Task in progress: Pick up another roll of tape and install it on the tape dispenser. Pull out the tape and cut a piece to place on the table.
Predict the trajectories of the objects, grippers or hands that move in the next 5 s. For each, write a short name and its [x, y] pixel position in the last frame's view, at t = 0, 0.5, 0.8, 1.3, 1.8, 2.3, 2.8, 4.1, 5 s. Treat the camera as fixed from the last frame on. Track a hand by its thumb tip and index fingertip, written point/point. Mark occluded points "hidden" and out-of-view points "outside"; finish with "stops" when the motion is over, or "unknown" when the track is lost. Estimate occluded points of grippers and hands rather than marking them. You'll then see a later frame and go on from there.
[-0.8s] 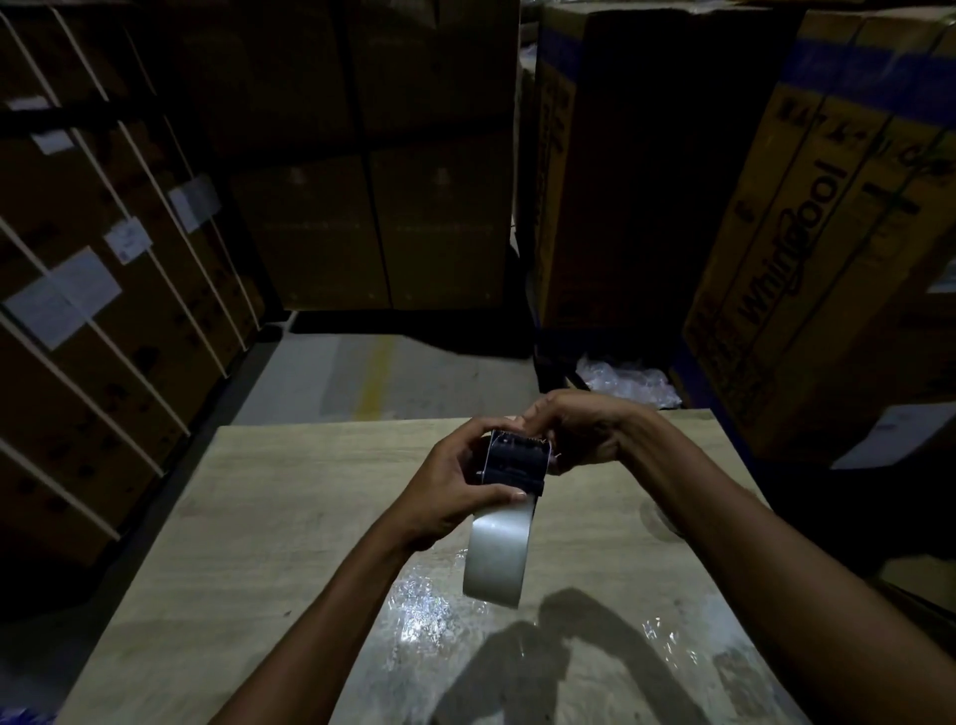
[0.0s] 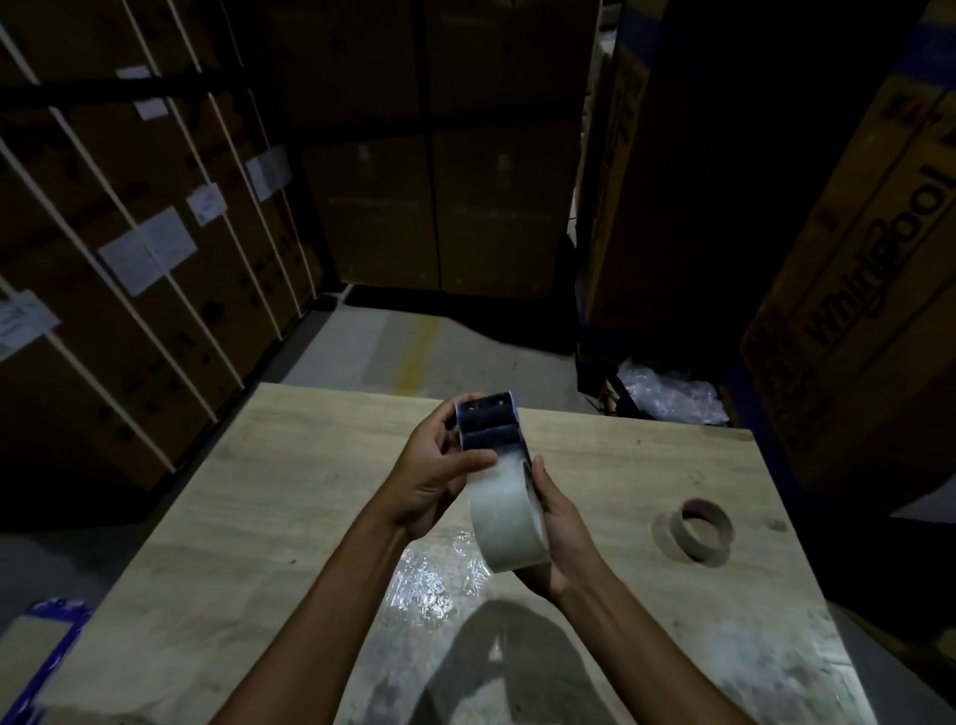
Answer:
blue tape dispenser with clear tape roll: [500, 481] [536, 502] [548, 514] [520, 515] [518, 535] [541, 546] [546, 565] [536, 571] [522, 550]
left hand: [507, 463]/[496, 404] [466, 414]/[491, 435] [478, 437]/[487, 451] [474, 452]/[459, 485] [480, 508]/[477, 505] [499, 545]/[500, 527] [508, 568]/[517, 564] [515, 614]/[519, 568] unknown
right hand: [527, 457]/[483, 468] [548, 468]/[511, 480] [555, 471]/[530, 483] [523, 466]/[519, 489] [511, 501]/[513, 502] [532, 535]/[536, 520] [542, 579]/[555, 561] [530, 589]/[541, 570] [470, 560]/[482, 553]

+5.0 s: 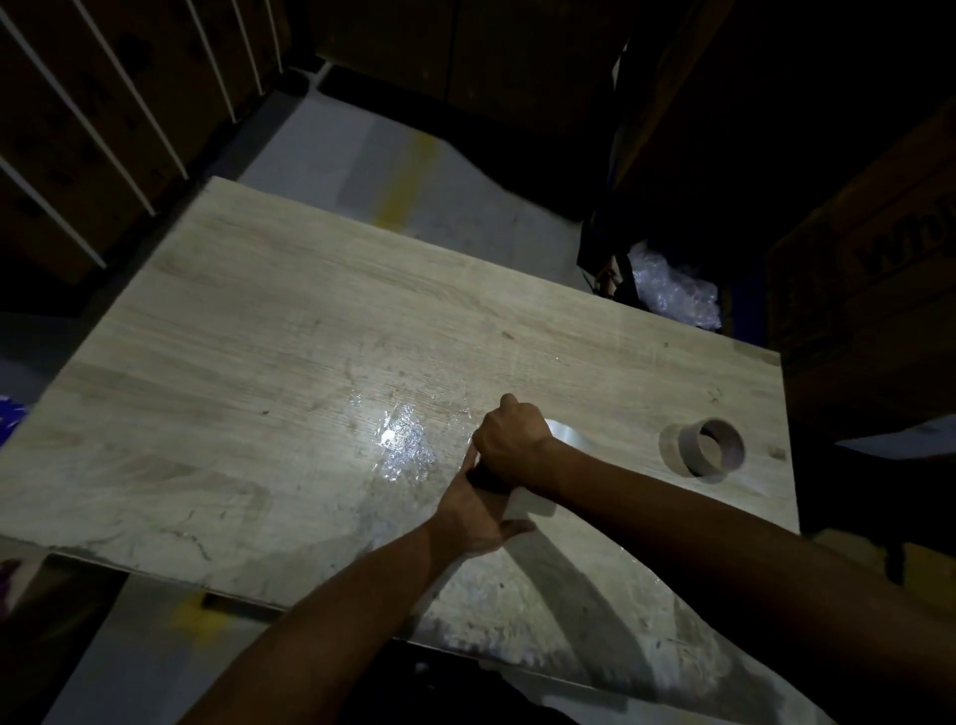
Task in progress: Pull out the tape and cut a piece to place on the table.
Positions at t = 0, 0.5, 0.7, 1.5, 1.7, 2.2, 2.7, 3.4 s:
blue tape dispenser with clear tape roll: [538, 448] [557, 472] [565, 480] [562, 447] [543, 448] [518, 455] [516, 461] [518, 468]

